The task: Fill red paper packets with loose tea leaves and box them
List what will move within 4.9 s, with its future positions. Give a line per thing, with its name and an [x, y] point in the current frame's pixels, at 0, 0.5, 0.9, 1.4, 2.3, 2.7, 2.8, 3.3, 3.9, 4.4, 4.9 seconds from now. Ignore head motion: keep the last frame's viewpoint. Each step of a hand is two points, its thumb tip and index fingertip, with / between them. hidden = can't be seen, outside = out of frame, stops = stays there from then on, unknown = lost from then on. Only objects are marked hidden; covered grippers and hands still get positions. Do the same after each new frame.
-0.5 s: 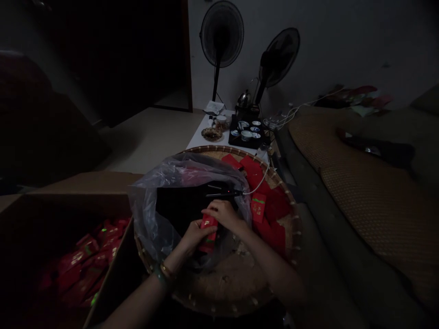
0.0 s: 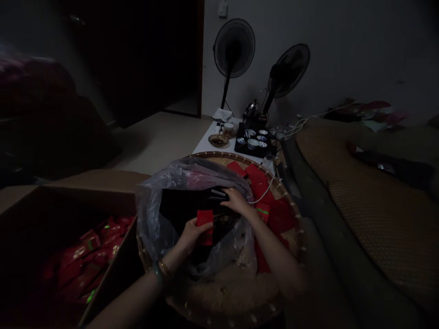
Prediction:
red tea packet: [204, 228] [217, 220] [217, 222] [218, 221] [219, 221] [219, 222] [219, 222] [216, 221] [214, 228] [212, 230] hidden
left hand: [214, 223]/[210, 221] [226, 214]/[221, 213] [227, 215]/[221, 214] [227, 217]/[221, 215] [223, 209]/[219, 204] [218, 205]/[217, 202] [218, 205]/[217, 202] [221, 217]/[217, 211] [213, 210]/[213, 212] [204, 211]/[210, 214] [197, 211]/[199, 208]
right hand: [222, 205]/[220, 191] [226, 211]/[221, 199] [225, 209]/[220, 202] [226, 211]/[222, 199] [224, 210]/[221, 202] [224, 210]/[221, 203] [223, 210]/[220, 203] [225, 207]/[222, 197] [216, 211]/[216, 214] [214, 228]/[212, 223] [176, 210]/[170, 204]

